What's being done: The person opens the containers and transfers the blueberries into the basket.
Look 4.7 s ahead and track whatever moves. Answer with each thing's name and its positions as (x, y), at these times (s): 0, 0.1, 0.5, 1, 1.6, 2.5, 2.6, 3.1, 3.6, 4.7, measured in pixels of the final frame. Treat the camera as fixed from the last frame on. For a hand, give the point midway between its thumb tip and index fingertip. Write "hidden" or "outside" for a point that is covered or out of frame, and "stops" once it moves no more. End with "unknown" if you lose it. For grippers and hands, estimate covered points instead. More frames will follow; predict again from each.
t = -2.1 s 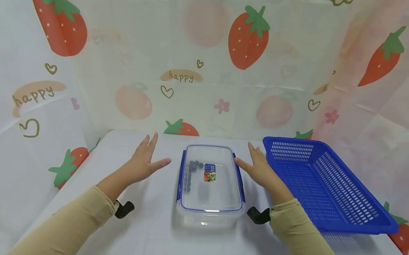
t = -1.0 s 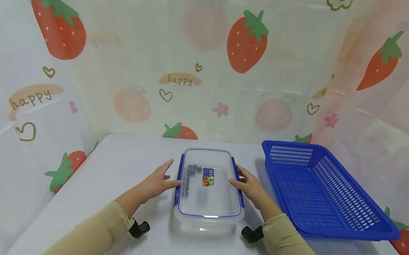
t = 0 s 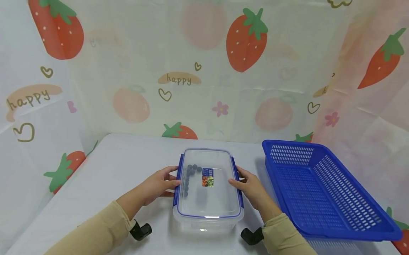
left hand: (181, 170) (181, 170) (179, 171) (175, 172) (174, 179) (182, 172) stops
right hand: (227, 170) (227, 170) (228, 170) (227, 170) (228, 170) (227, 170) (227, 170) (230, 169) (231, 169) (234, 175)

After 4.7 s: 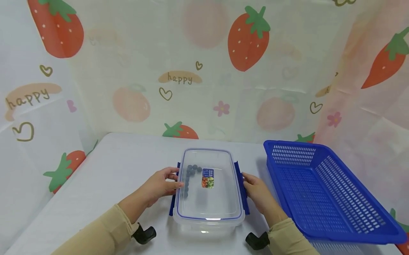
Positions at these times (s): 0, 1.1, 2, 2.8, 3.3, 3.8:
clear plastic lid with blue seal and label: (208, 183) (208, 183) (208, 183) (209, 179) (210, 178) (214, 176)
right hand: (235, 175) (229, 173) (228, 174) (230, 170) (231, 168) (234, 166)

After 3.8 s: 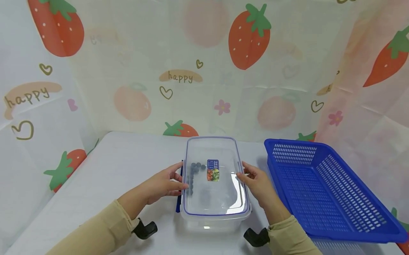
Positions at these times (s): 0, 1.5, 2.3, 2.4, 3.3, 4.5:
clear plastic lid with blue seal and label: (214, 175) (133, 152) (109, 172) (112, 174) (120, 184) (123, 186)
left hand: (187, 170) (106, 154) (86, 174) (89, 175) (100, 185) (95, 170)
right hand: (235, 165) (166, 148) (144, 167) (145, 170) (150, 179) (141, 171)

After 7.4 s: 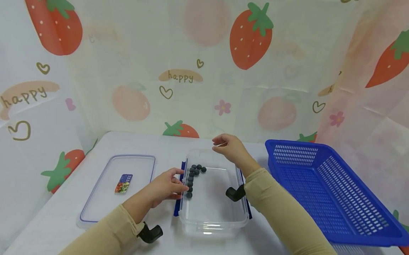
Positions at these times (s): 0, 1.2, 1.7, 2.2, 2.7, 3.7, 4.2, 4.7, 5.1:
blueberry: (204, 169) (204, 169) (204, 169) (203, 171) (204, 175) (207, 176) (206, 167) (222, 147) (255, 142)
right hand: (210, 144) (199, 161) (200, 164) (201, 166) (204, 171) (205, 174) (203, 165) (219, 146) (249, 141)

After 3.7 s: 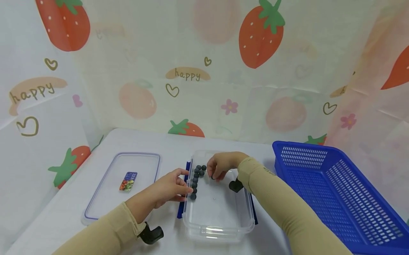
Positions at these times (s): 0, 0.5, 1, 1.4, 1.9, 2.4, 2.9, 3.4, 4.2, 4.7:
blueberry: (213, 177) (212, 168) (229, 148) (263, 143) (296, 155) (300, 163) hidden hidden hidden hidden
right hand: (210, 174) (209, 165) (225, 147) (256, 142) (286, 153) (291, 160) (290, 159) (281, 147) (218, 147) (200, 161)

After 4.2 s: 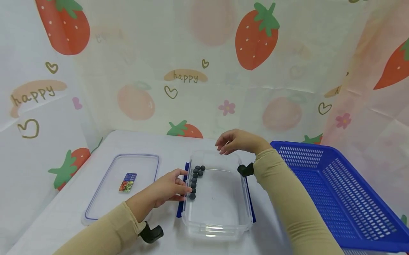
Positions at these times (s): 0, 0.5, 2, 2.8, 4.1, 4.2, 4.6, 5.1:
blueberry: (200, 174) (200, 174) (200, 179) (201, 176) (265, 142) (272, 143) (292, 153) (294, 161)
right hand: (216, 147) (199, 162) (200, 176) (199, 173) (258, 143) (265, 144) (283, 152) (285, 159)

